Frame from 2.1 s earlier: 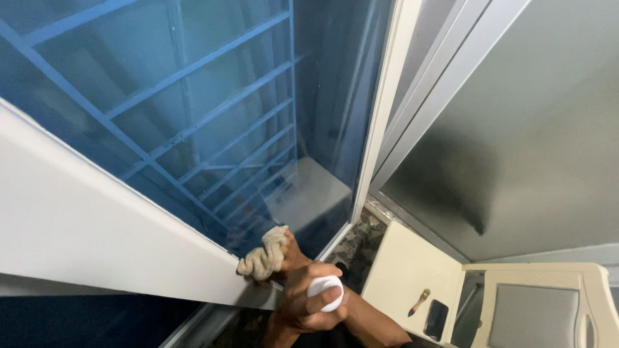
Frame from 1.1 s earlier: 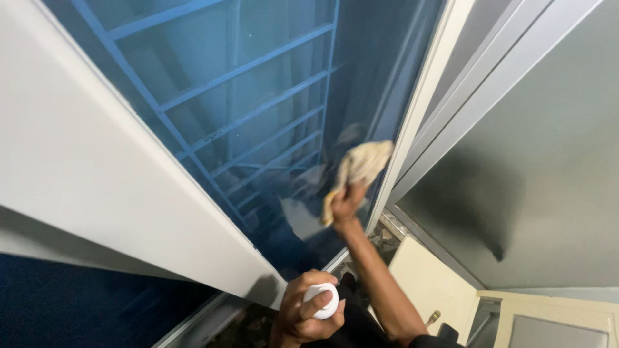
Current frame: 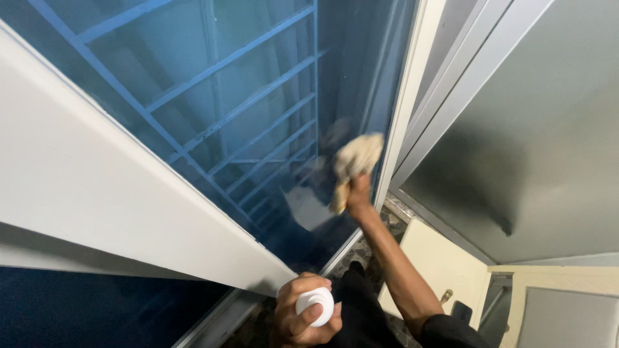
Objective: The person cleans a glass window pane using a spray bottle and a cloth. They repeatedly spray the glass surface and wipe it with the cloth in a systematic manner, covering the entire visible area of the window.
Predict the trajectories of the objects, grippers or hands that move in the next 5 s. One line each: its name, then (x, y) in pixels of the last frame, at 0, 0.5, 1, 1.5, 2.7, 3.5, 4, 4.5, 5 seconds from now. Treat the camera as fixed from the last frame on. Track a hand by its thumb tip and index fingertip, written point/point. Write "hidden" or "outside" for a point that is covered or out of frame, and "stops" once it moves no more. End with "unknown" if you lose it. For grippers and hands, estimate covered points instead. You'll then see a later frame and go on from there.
beige checked cloth: (356, 160) (293, 233) (292, 226) (370, 156) (384, 150) (332, 193) (383, 139) (360, 170) (319, 211)
white spray bottle: (315, 306) (356, 289) (354, 292) (310, 287) (331, 288) (325, 282) (328, 283) (341, 284) (328, 265)
left hand: (344, 305)/(321, 303) (376, 290)/(366, 284) (375, 294)/(364, 288) (333, 281)/(309, 268) (354, 286)/(336, 281) (345, 275)/(323, 270) (351, 280)/(331, 274) (361, 280)/(348, 274) (346, 260)/(325, 251)
right hand: (334, 184)/(339, 167) (301, 243)/(294, 235) (300, 242)/(296, 229) (353, 180)/(351, 165) (363, 176)/(368, 164) (320, 212)/(323, 198) (358, 169)/(359, 156) (346, 190)/(345, 176) (316, 219)/(316, 202)

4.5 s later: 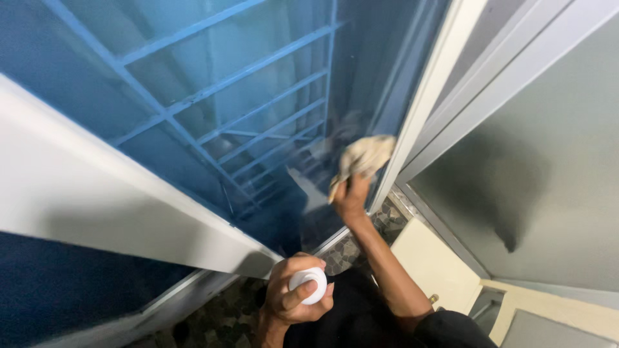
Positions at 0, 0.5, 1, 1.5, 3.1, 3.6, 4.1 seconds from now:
beige checked cloth: (363, 159) (309, 195) (266, 213) (281, 195) (354, 155) (401, 124) (370, 146)
white spray bottle: (309, 285) (300, 262) (326, 295) (287, 275) (282, 282) (282, 293) (293, 290)
left hand: (334, 282)/(316, 279) (322, 258)/(296, 248) (343, 293)/(342, 299) (312, 267)/(282, 264) (307, 276)/(274, 271) (311, 287)/(275, 284) (323, 286)/(293, 283)
right hand: (343, 177)/(345, 163) (305, 203)/(308, 185) (279, 217)/(279, 207) (287, 203)/(291, 184) (331, 182)/(333, 171) (375, 148)/(374, 139) (352, 166)/(349, 160)

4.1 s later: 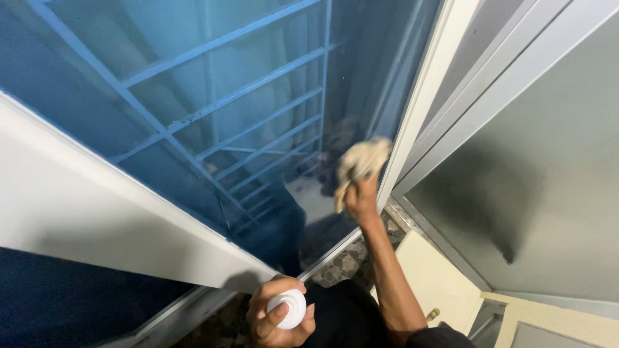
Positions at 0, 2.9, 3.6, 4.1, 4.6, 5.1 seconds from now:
beige checked cloth: (362, 162) (356, 185) (382, 149) (402, 124) (356, 155) (293, 209)
white spray bottle: (287, 308) (291, 296) (265, 282) (281, 306) (288, 309) (310, 299)
left hand: (318, 304)/(287, 301) (315, 290)/(289, 280) (287, 270)/(254, 264) (307, 299)/(271, 295) (317, 305)/(287, 303) (334, 297)/(313, 290)
right hand: (345, 183)/(342, 176) (350, 195)/(348, 183) (356, 171)/(359, 161) (358, 158)/(371, 147) (336, 174)/(340, 164) (297, 218)/(296, 209)

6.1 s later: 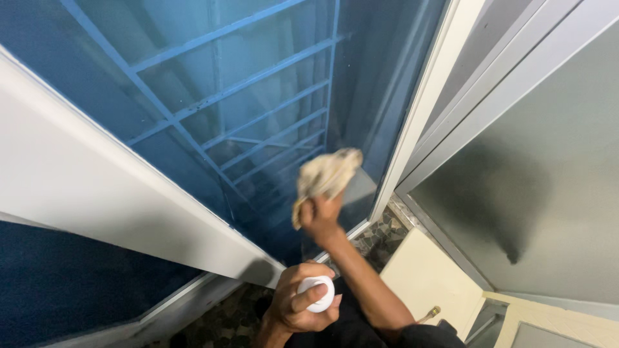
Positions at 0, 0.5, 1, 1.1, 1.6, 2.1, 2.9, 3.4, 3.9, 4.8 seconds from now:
beige checked cloth: (327, 176) (397, 125) (372, 139) (403, 119) (349, 169) (299, 218) (379, 147) (318, 194) (296, 209) (373, 151)
white spray bottle: (316, 293) (303, 286) (303, 301) (298, 295) (313, 298) (325, 290) (278, 295) (311, 324) (360, 260) (354, 284)
left hand: (339, 296)/(323, 286) (329, 285)/(307, 276) (329, 300)/(309, 295) (323, 295)/(299, 287) (338, 301)/(320, 293) (348, 292)/(331, 285) (305, 291)/(273, 288) (334, 314)/(309, 320) (377, 252)/(362, 254) (358, 267)/(339, 275)
right hand: (306, 198)/(305, 183) (374, 150)/(377, 132) (359, 152)/(358, 145) (378, 140)/(384, 127) (341, 170)/(343, 160) (300, 227)/(301, 221) (358, 168)/(360, 152) (316, 204)/(315, 198) (309, 218)/(309, 209) (363, 169)/(359, 161)

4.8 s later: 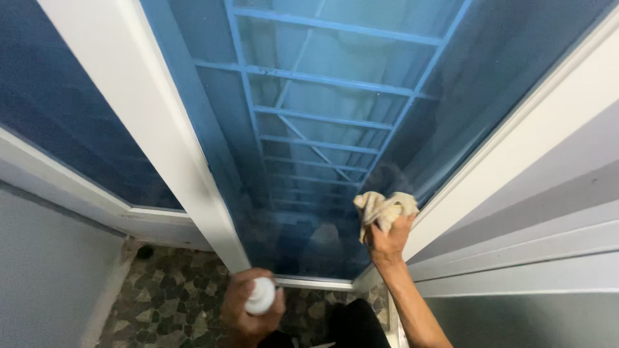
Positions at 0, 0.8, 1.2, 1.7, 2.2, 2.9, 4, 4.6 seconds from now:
beige checked cloth: (385, 210) (380, 233) (353, 226) (291, 216) (259, 215) (252, 218) (312, 228) (298, 229)
white spray bottle: (259, 295) (311, 284) (343, 303) (315, 301) (322, 284) (325, 275) (332, 249) (368, 293)
left hand: (280, 288)/(251, 273) (321, 276)/(303, 280) (351, 291)/(337, 297) (325, 293)/(312, 290) (331, 276)/(315, 270) (334, 268)/(318, 260) (343, 243)/(315, 217) (329, 219)/(311, 221)
right hand: (364, 219)/(366, 209) (369, 244)/(372, 236) (347, 242)/(350, 234) (316, 238)/(309, 229) (290, 233)/(277, 220) (282, 232)/(273, 221) (326, 267)/(348, 237) (357, 293)/(371, 273)

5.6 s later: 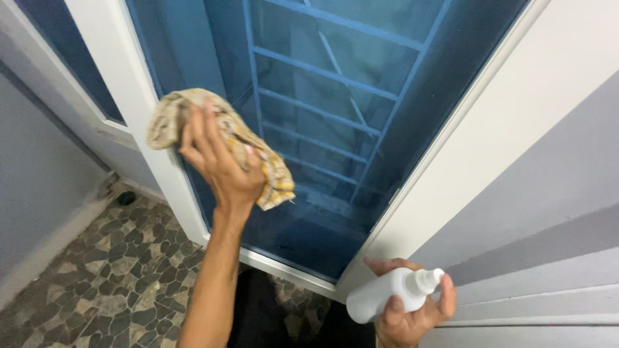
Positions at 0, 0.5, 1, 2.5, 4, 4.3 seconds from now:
beige checked cloth: (221, 140) (288, 168) (280, 175) (298, 141) (353, 179) (172, 97)
white spray bottle: (391, 294) (351, 319) (348, 319) hidden (371, 268) (374, 272)
left hand: (261, 148)/(219, 109) (323, 187)/(309, 150) (316, 194)/(300, 160) (332, 175)/(311, 138) (367, 209)/(379, 185) (223, 119)/(189, 78)
right hand: (394, 292)/(447, 272) (335, 330)/(364, 318) (331, 322)/(352, 302) (394, 236)/(390, 234) (392, 257)/(393, 250) (374, 270)/(384, 255)

